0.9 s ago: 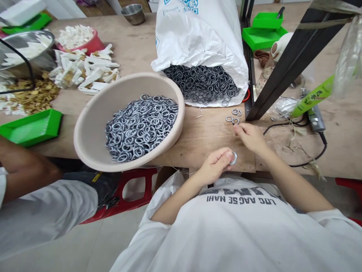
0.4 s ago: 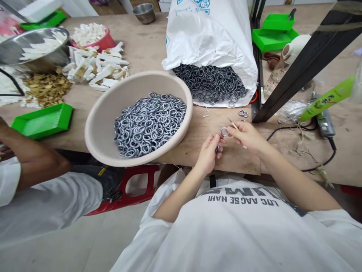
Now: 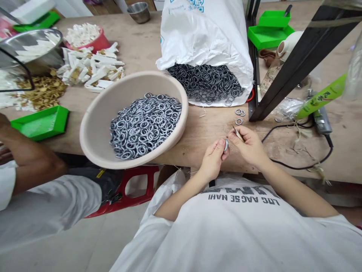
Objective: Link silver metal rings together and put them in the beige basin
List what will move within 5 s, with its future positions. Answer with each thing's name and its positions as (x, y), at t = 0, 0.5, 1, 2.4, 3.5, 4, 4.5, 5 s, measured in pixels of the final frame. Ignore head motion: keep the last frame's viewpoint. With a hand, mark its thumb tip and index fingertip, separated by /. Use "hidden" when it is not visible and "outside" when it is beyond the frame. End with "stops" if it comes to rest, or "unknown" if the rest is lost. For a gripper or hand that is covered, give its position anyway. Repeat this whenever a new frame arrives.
small white-handled blade: (238, 134) (232, 149) (239, 123) (229, 149) (231, 118) (240, 131) (238, 135) (228, 147)
silver metal ring: (239, 122) (239, 122) hidden (225, 144) hidden hidden hidden hidden
silver metal ring: (238, 112) (238, 112) (238, 112) (238, 112) hidden (225, 132) (224, 141) (223, 141)
left hand: (223, 139)/(225, 153) (225, 141)/(224, 153) (226, 142)/(229, 139) (225, 137)/(223, 150) (163, 124)/(168, 127) (222, 133)/(223, 133) (222, 132)/(223, 148) (222, 133)/(221, 149)
right hand: (229, 137)/(230, 141) (228, 150)/(240, 155) (236, 125)/(238, 122) (226, 154)/(234, 158) (228, 121)/(235, 116) (228, 130)/(226, 132) (229, 138)/(233, 144) (225, 147)/(233, 154)

